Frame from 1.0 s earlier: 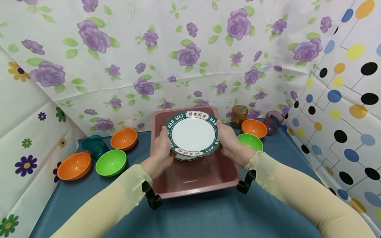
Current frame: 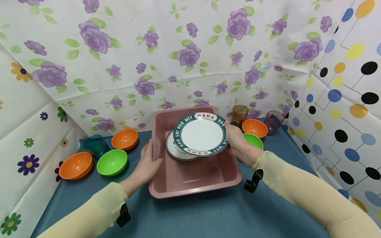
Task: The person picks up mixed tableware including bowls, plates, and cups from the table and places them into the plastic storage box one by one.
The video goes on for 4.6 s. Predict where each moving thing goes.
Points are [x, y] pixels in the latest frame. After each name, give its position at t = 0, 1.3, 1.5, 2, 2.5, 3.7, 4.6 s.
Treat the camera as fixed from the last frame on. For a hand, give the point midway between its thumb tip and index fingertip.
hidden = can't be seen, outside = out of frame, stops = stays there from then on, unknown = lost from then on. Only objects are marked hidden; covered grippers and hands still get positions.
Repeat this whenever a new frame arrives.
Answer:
white plate with teal lettered rim: [201, 134] [194, 132] [192, 130] [189, 131] [186, 135] [187, 141] [189, 142]
right hand: [220, 123] [213, 120] [211, 119] [206, 117] [201, 123] [203, 127] [204, 127]

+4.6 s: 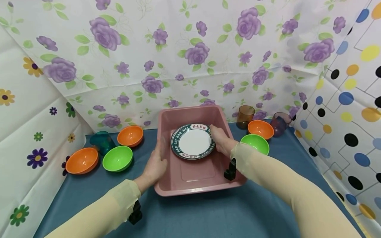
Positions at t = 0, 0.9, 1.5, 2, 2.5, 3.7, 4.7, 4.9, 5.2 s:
left hand: [161, 146] [161, 146] [161, 146] [161, 145] [153, 143] [102, 168] [105, 161] stops
right hand: [209, 126] [214, 119] [223, 142] [227, 141] stops

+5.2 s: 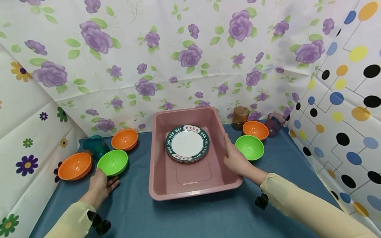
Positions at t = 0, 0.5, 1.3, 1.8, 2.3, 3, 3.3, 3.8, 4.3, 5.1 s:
green plastic bowl: [112, 163] [116, 165] [114, 151] [138, 137] [167, 130] [192, 129] [192, 130] [193, 130] [192, 130] [189, 132]
left hand: [99, 167] [103, 162] [103, 144] [125, 128] [155, 121] [178, 122] [179, 123] [180, 122] [180, 122] [178, 126]
right hand: [222, 143] [222, 143] [222, 143] [222, 143] [222, 143] [222, 143] [220, 141] [213, 117] [197, 120] [195, 124]

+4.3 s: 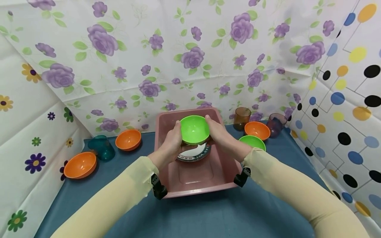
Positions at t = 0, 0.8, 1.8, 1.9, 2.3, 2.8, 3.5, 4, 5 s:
green plastic bowl: [195, 130] [192, 131] [194, 127] [194, 127] [192, 125] [188, 124] [186, 134] [186, 137] [189, 139]
left hand: [182, 122] [181, 125] [158, 149] stops
right hand: [200, 120] [198, 124] [201, 121] [201, 120] [198, 119] [194, 119] [190, 129] [190, 132] [193, 128]

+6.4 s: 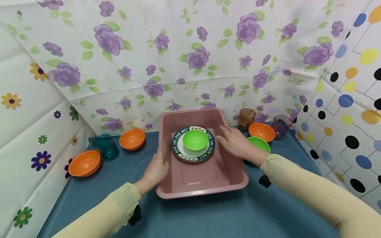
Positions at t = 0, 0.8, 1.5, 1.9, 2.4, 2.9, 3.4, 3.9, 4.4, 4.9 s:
left hand: [162, 149] [162, 148] [143, 141] [94, 143] unknown
right hand: [215, 131] [227, 144] stops

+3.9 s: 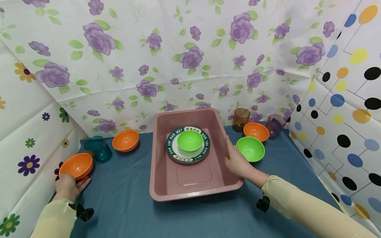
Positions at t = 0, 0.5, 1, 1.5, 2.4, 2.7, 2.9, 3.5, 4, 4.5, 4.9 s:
orange plastic bowl: [76, 167] [76, 168] [70, 171] [81, 163] [127, 145] [142, 142] [152, 141] [182, 142] [193, 144] stops
left hand: [65, 172] [64, 172] [59, 170] [68, 158] [115, 137] [129, 133] [140, 132] [170, 133] [180, 134] stops

